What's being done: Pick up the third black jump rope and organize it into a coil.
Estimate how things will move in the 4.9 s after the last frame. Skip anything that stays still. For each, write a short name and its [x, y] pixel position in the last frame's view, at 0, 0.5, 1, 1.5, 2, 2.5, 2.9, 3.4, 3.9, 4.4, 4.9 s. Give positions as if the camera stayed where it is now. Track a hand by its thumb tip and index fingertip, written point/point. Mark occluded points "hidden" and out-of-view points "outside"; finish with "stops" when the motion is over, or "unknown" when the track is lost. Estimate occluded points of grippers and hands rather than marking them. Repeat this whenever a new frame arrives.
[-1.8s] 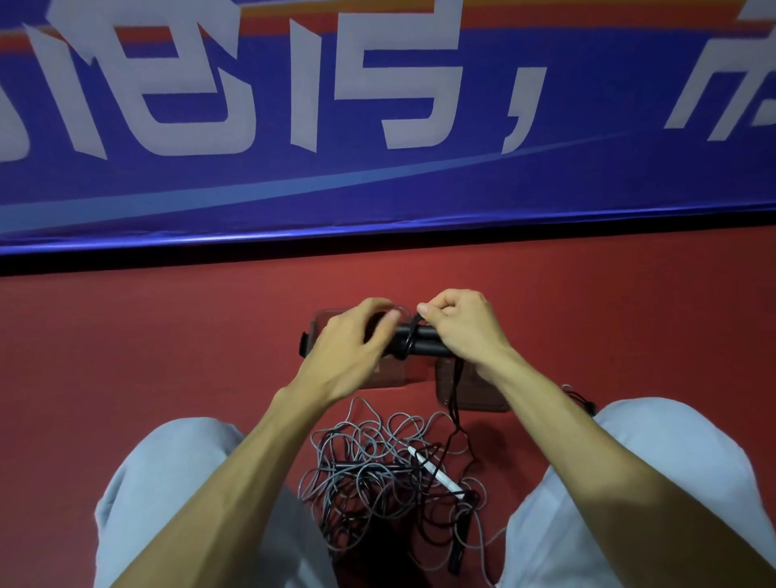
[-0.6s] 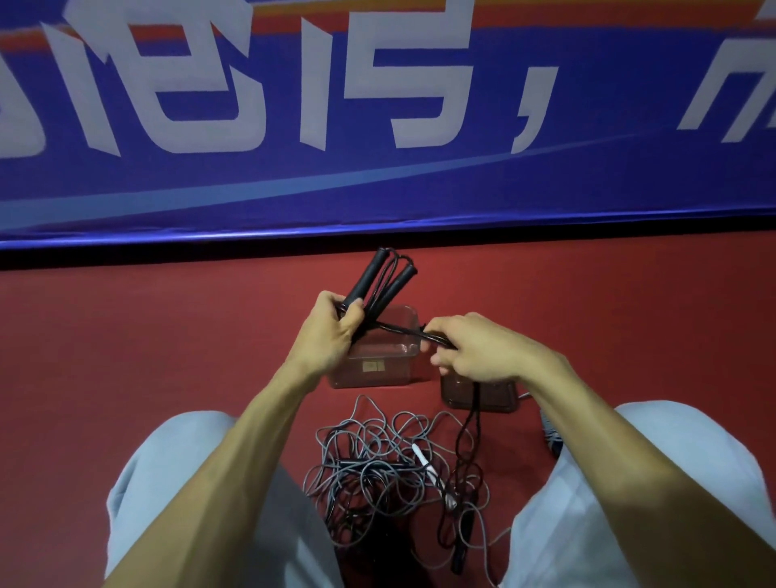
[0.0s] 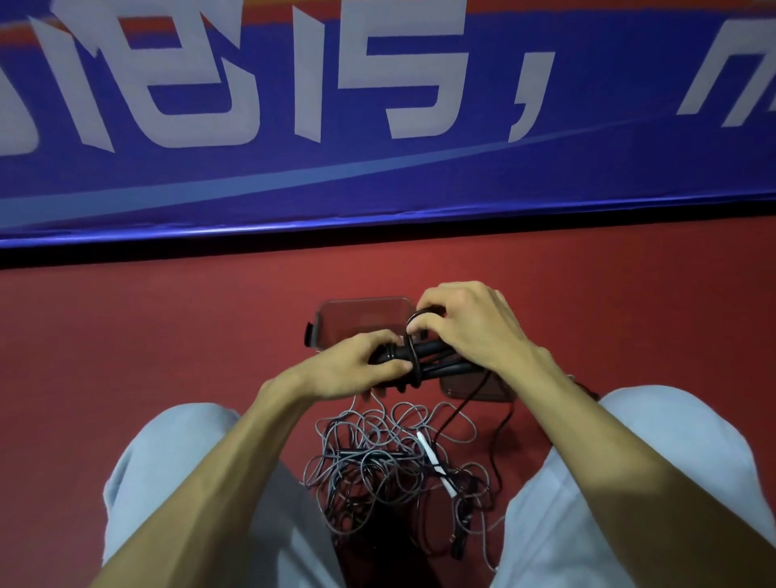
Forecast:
black jump rope: [412, 361] [406, 361] [388, 303] [365, 305] [406, 355] [408, 334] [381, 300] [346, 297] [402, 347] [404, 335] [384, 309]
left hand: [408, 365]/[409, 360] [399, 374]/[405, 363] [381, 305]/[395, 276] [384, 319]/[356, 301] [399, 381]/[403, 353] [398, 336]/[406, 335] [372, 294]/[386, 281] [361, 300]/[343, 291] [388, 368]/[398, 351] [411, 350]/[408, 346] [386, 303]/[393, 277]
right hand: [405, 319]/[415, 313] [413, 321]/[418, 313] [413, 312]/[401, 316] [433, 336]/[426, 345] [412, 324]/[419, 316] [429, 272]/[428, 290] [399, 310]/[409, 335] [419, 334]/[420, 345] [407, 312]/[409, 306] [413, 294]/[420, 301] [402, 312]/[411, 324]

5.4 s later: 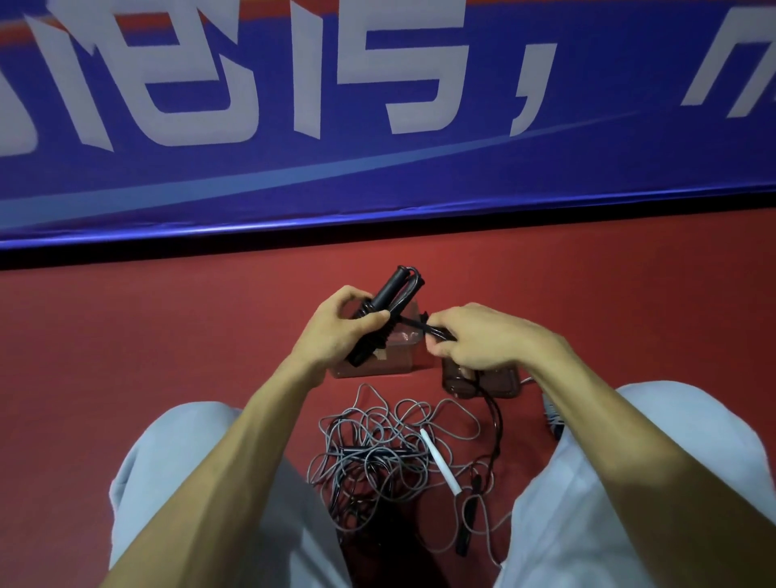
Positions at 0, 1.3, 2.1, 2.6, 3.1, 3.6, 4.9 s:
black jump rope: [382, 315] [381, 308] [364, 306] [404, 358] [410, 344] [380, 312] [412, 360]
left hand: [389, 313]/[378, 304] [376, 289]/[389, 299] [379, 309]/[368, 292] [418, 384]/[423, 357] [414, 348]/[432, 341] [378, 296]/[390, 275] [429, 384]/[426, 346]
right hand: [437, 346]/[435, 352] [413, 291]/[414, 333] [405, 334]/[413, 336] [410, 313]/[410, 316] [414, 306]/[421, 304] [410, 284]/[427, 323] [418, 325]/[414, 323]

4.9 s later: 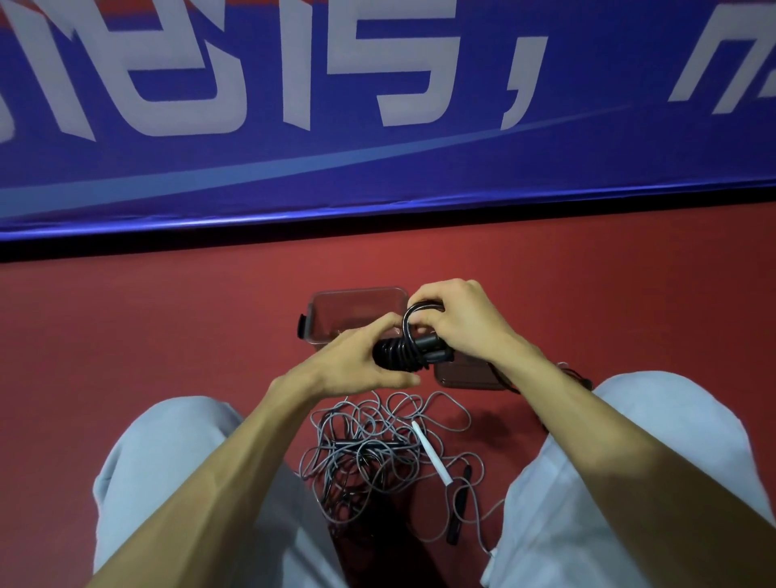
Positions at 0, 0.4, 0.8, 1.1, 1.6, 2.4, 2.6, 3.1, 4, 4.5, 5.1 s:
black jump rope: [404, 352] [399, 328] [388, 312] [361, 302] [378, 322] [383, 334] [375, 323] [376, 318] [383, 326] [378, 326] [369, 340]
left hand: [421, 375]/[418, 338] [404, 328]/[423, 316] [391, 295]/[410, 269] [367, 276]/[376, 263] [382, 335]/[389, 312] [395, 307]/[408, 304] [379, 290]/[389, 267] [375, 280]/[392, 278] [393, 288]/[401, 281] [384, 286]/[397, 280] [393, 309]/[406, 300]
right hand: [410, 316]/[405, 315] [422, 288]/[422, 307] [423, 266]/[436, 311] [424, 302]/[437, 319] [399, 332]/[395, 335] [421, 289]/[415, 304] [413, 311]/[398, 316] [400, 283]/[426, 257] [403, 272]/[412, 236] [409, 279]/[408, 262] [402, 313]/[390, 270]

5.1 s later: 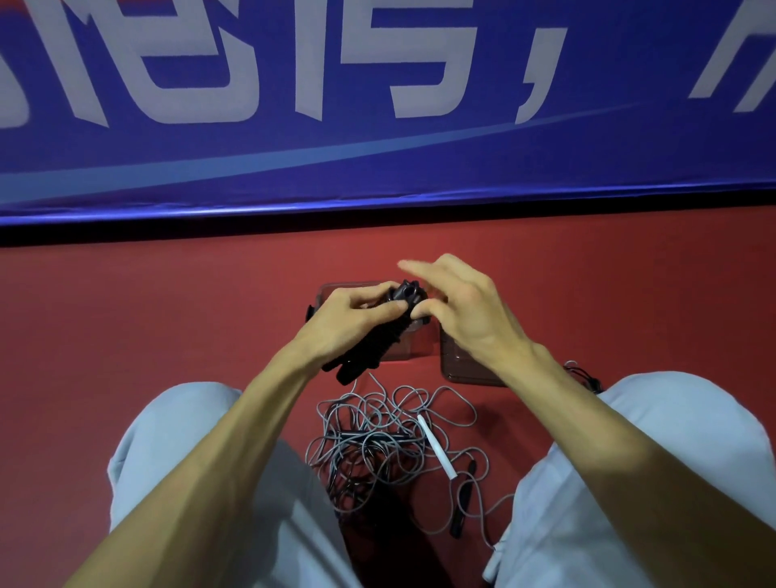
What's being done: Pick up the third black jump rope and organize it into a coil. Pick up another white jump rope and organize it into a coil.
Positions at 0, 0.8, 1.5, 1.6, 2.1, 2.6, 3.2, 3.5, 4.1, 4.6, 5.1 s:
black jump rope: [382, 331] [389, 332] [427, 327] [440, 328] [494, 314] [541, 362] [565, 384] [558, 383] [558, 383] [558, 383] hidden
white-handled jump rope with gray cord: [436, 446] [436, 446] [436, 446] [436, 446] [436, 446] [436, 446] [436, 446] [436, 446] [434, 433] [400, 314] [327, 250]
left hand: [407, 301]/[420, 292] [409, 322]/[415, 308] [434, 300]/[434, 286] [442, 302]/[444, 287] [478, 321]/[475, 282] [509, 368]/[499, 351] [485, 396]/[492, 389] [427, 396]/[436, 394] [394, 408]/[405, 401] [397, 334]/[394, 330] [335, 241]/[339, 246]
right hand: [415, 305]/[403, 262] [429, 289]/[432, 293] [459, 261]/[460, 272] [464, 269]/[467, 270] [484, 308]/[488, 294] [532, 362]/[537, 357] [563, 388]/[582, 383] [485, 407]/[481, 406] [426, 418]/[430, 418] [403, 299]/[404, 315] [370, 282]/[368, 313]

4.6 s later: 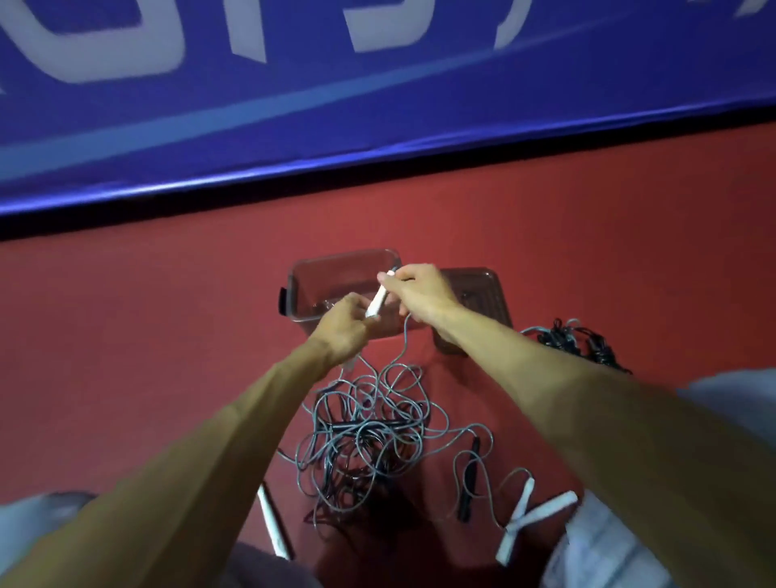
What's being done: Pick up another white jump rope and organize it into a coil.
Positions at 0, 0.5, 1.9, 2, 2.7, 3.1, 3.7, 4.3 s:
white-handled jump rope with gray cord: [380, 297] [262, 235] [290, 273] [268, 268] [312, 295] [342, 310] [247, 246] [285, 284]
left hand: [379, 319]/[375, 314] [276, 219]/[281, 225] [324, 239]/[334, 239] [300, 230]/[309, 227] [352, 279]/[360, 277] [379, 301]/[373, 318] [265, 196]/[282, 193] [319, 274]/[338, 264]
right hand: [382, 277]/[385, 295] [334, 266]/[337, 305] [391, 235]/[379, 227] [373, 287]/[350, 265] [391, 241]/[380, 244] [441, 190]/[431, 184] [350, 310]/[333, 306] [388, 220]/[371, 213]

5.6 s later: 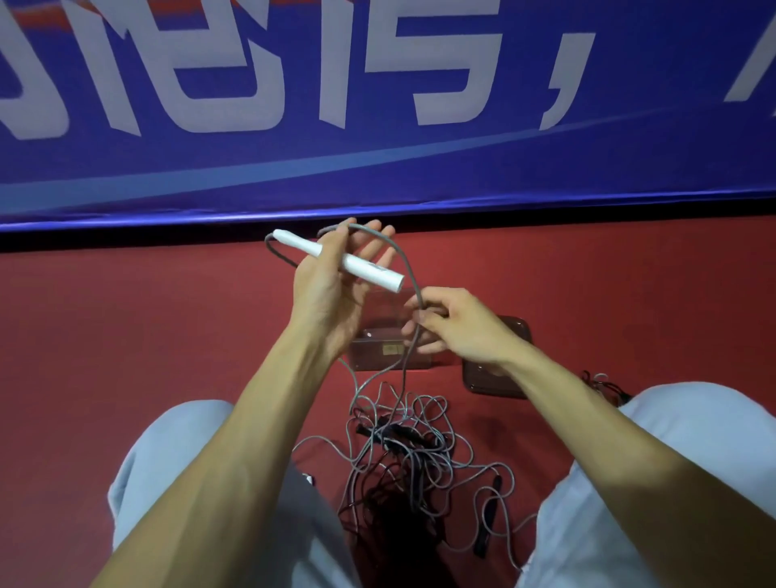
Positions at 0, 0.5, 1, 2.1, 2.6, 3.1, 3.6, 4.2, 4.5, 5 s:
white-handled jump rope with gray cord: [339, 259] [400, 322] [383, 289] [409, 316] [395, 301] [316, 253] [342, 276] [406, 318] [379, 288] [314, 256]
left hand: [353, 227]/[363, 226] [419, 329]/[431, 334] [403, 271]/[416, 273] [429, 327]/[433, 321] [419, 294]/[429, 286] [319, 217]/[321, 204] [356, 246]/[362, 246] [433, 314]/[443, 314] [404, 267]/[411, 263] [319, 219]/[329, 212]
right hand: [413, 313]/[402, 316] [478, 233]/[466, 226] [486, 233]/[474, 233] [483, 229]/[474, 218] [496, 227]/[475, 232] [396, 332]/[384, 338] [423, 283]/[418, 276] [502, 219]/[506, 214] [469, 250]/[463, 246] [398, 327]/[388, 331]

